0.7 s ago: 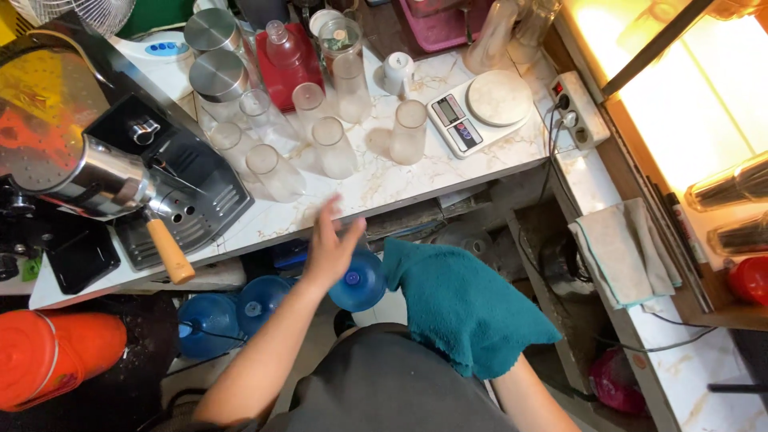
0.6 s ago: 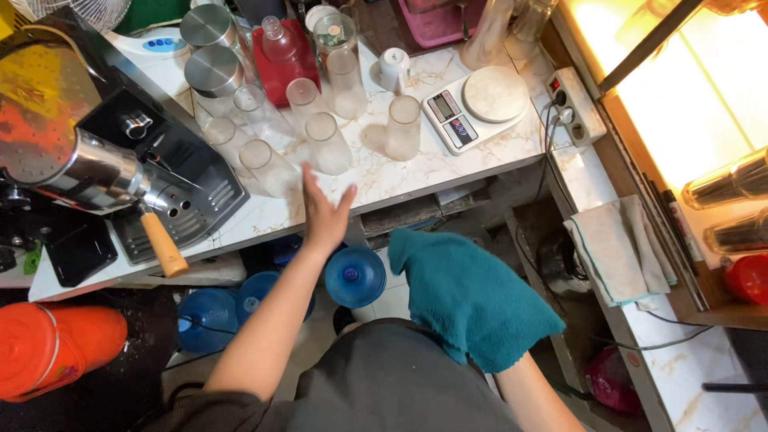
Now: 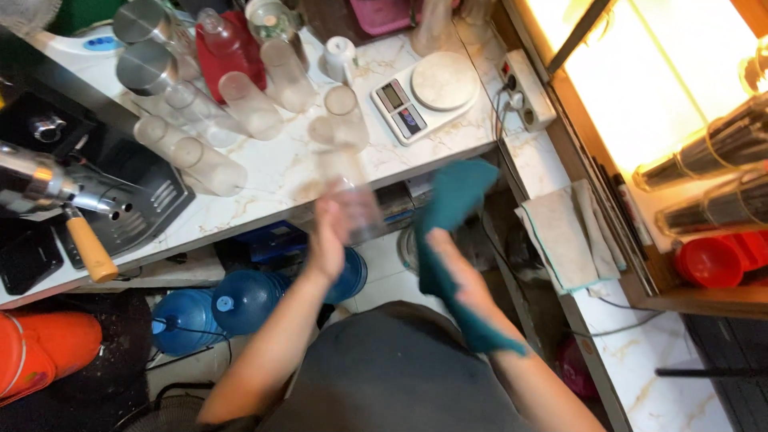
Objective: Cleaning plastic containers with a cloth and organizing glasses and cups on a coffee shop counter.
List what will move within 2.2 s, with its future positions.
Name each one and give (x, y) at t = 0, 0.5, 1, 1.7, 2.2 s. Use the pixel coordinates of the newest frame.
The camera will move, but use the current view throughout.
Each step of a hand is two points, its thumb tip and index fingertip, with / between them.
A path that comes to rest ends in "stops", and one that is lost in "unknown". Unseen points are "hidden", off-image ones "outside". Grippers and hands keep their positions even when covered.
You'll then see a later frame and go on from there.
teal cloth: (454, 240) (398, 250) (399, 261) (342, 271) (343, 324)
clear plastic cup: (346, 192) (362, 211) (353, 203) (339, 223) (346, 262)
left hand: (329, 199)/(343, 177) (363, 244)/(386, 226) (357, 241)/(379, 229) (341, 224)/(361, 214) (337, 259)/(364, 237)
right hand: (416, 288)/(417, 237) (387, 296)/(405, 228) (386, 308)/(430, 232) (298, 331)/(360, 283) (308, 364)/(385, 314)

